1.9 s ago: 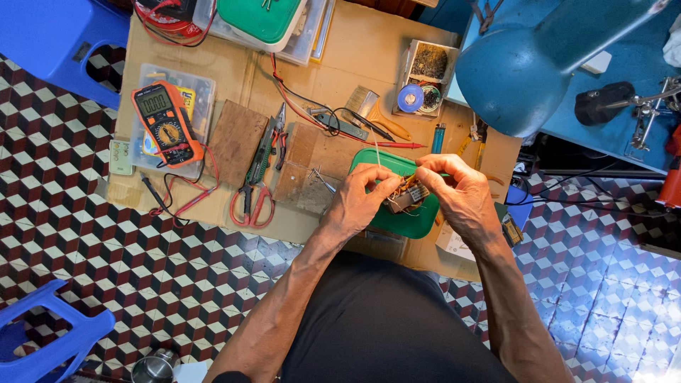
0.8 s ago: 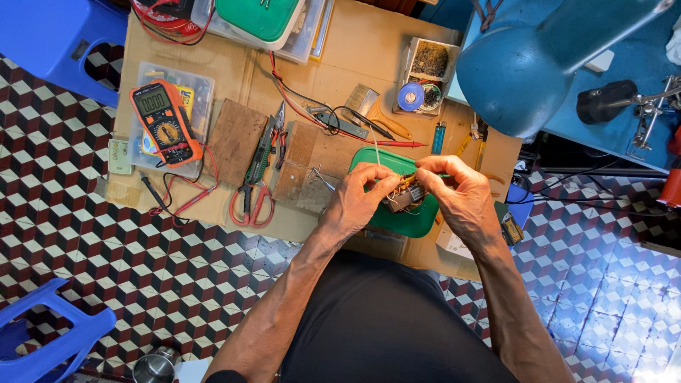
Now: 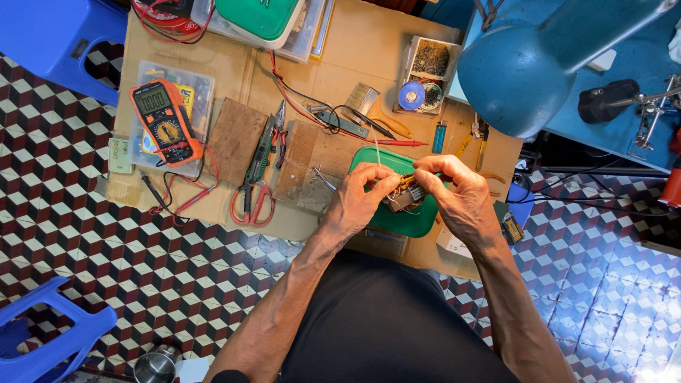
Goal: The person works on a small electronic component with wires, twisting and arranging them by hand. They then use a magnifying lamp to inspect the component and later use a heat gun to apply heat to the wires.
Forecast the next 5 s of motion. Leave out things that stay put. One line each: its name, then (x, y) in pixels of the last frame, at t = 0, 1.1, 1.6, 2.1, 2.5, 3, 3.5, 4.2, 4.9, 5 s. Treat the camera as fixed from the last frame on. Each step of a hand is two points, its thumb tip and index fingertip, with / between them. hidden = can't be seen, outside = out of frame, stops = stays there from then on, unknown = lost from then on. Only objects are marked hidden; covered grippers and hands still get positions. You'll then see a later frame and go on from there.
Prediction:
right hand: (420, 177)/(417, 169) (419, 179)/(416, 174) (417, 179)/(415, 171) (416, 180)/(414, 174) (417, 180)/(414, 174) (418, 179)/(414, 174) (443, 173)/(441, 163) (429, 172)/(437, 155) (436, 181)/(443, 161) (433, 182)/(437, 162)

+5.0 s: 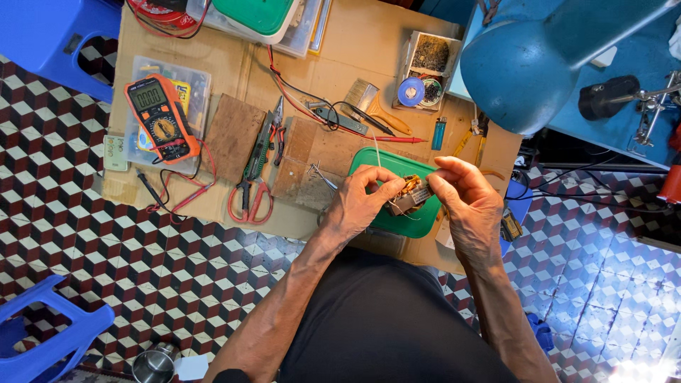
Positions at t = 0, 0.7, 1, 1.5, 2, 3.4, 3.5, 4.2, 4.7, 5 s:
left hand: (400, 184)/(396, 185) (399, 185)/(395, 186) (400, 185)/(396, 186) (401, 187)/(397, 186) (400, 190)/(396, 187) (394, 234)/(382, 195) (397, 238)/(381, 197) (399, 239)/(395, 188) stops
right hand: (434, 181)/(439, 160) (437, 169)/(440, 151) (436, 161)/(434, 148) (418, 154)/(418, 143) (405, 150)/(401, 143) (429, 184)/(419, 191) (431, 189)/(419, 194) (439, 204)/(424, 191) (461, 223)/(456, 196) (448, 216)/(449, 197)

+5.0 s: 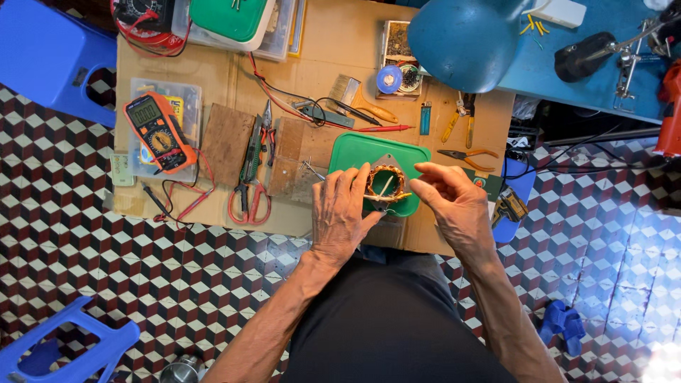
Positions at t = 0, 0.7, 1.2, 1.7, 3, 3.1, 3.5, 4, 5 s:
small motor stator with copper windings and wire leads: (386, 183) (396, 181) (396, 181) (396, 181) (398, 177) (397, 173) (395, 179) (397, 179) (396, 171)
left hand: (379, 217)/(365, 165) (358, 237)/(349, 222) (395, 265)/(391, 253) (429, 247)/(424, 233) (427, 184)/(425, 185) (424, 182)/(424, 185) (419, 186)/(421, 194) (421, 185)/(426, 195) (416, 237)/(408, 227)
right hand: (417, 186)/(419, 169) (500, 159)/(469, 168) (440, 184)/(430, 176) (516, 157)/(495, 149) (440, 194)/(436, 184) (439, 193)/(433, 183) (439, 186)/(434, 177) (436, 189)/(433, 187) (448, 181)/(441, 179)

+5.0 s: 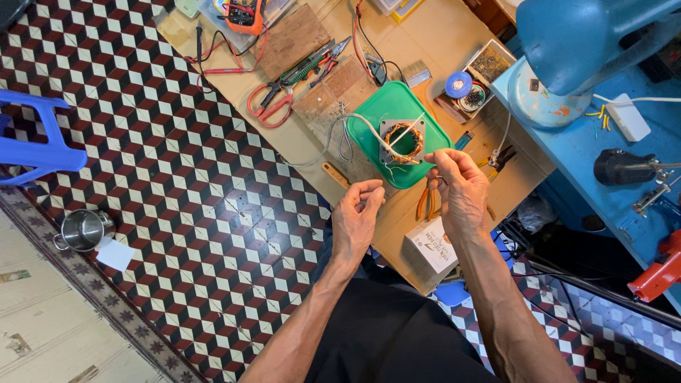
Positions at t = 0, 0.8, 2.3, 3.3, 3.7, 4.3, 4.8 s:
left hand: (381, 190)/(380, 185) (378, 195)/(378, 188) (388, 171)/(392, 171) (384, 163)/(391, 167) stops
right hand: (442, 157)/(438, 156) (438, 150)/(436, 149) (424, 170)/(418, 168) (414, 177)/(415, 172) (423, 176)/(425, 170) (435, 167)/(437, 159) (432, 168)/(431, 161)

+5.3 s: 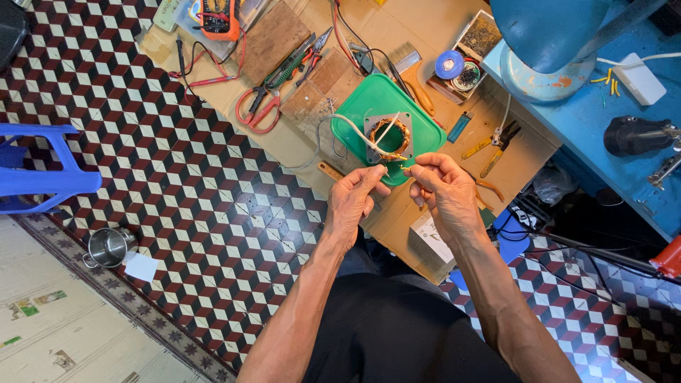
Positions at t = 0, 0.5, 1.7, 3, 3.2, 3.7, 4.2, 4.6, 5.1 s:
left hand: (378, 170)/(383, 176) (377, 170)/(381, 176) (373, 168)/(383, 173) (375, 170)/(382, 175) (372, 166)/(383, 176) (373, 166)/(376, 171) (372, 166)/(374, 169) (376, 166)/(377, 168) (374, 165)/(368, 162)
right hand: (420, 169)/(419, 160) (426, 170)/(424, 164) (403, 187)/(398, 184) (396, 188)/(391, 190) (401, 187)/(396, 187) (401, 185)/(397, 184) (413, 179)/(408, 180) (402, 183)/(397, 185) (398, 189)/(394, 183)

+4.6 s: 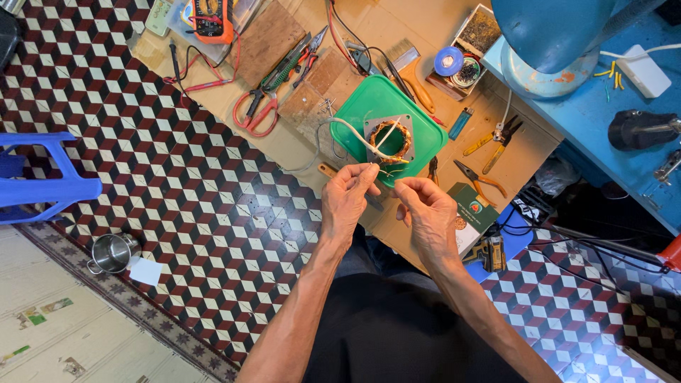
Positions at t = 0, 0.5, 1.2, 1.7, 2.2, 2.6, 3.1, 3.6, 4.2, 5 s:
left hand: (374, 168)/(375, 170) (372, 167)/(366, 164) (394, 170)/(391, 147) (398, 173)/(396, 157) (399, 172)/(399, 156) (404, 168)/(398, 160) (400, 162)/(397, 158) (398, 160)/(393, 155) (395, 159)/(391, 154) (390, 163)/(390, 151)
right hand: (401, 185)/(397, 186) (397, 191)/(394, 185) (432, 158)/(433, 143) (423, 174)/(419, 169) (426, 168)/(422, 160) (420, 162)/(416, 161) (411, 169)/(410, 167) (426, 162)/(413, 138) (424, 160)/(424, 150) (414, 156)/(413, 154)

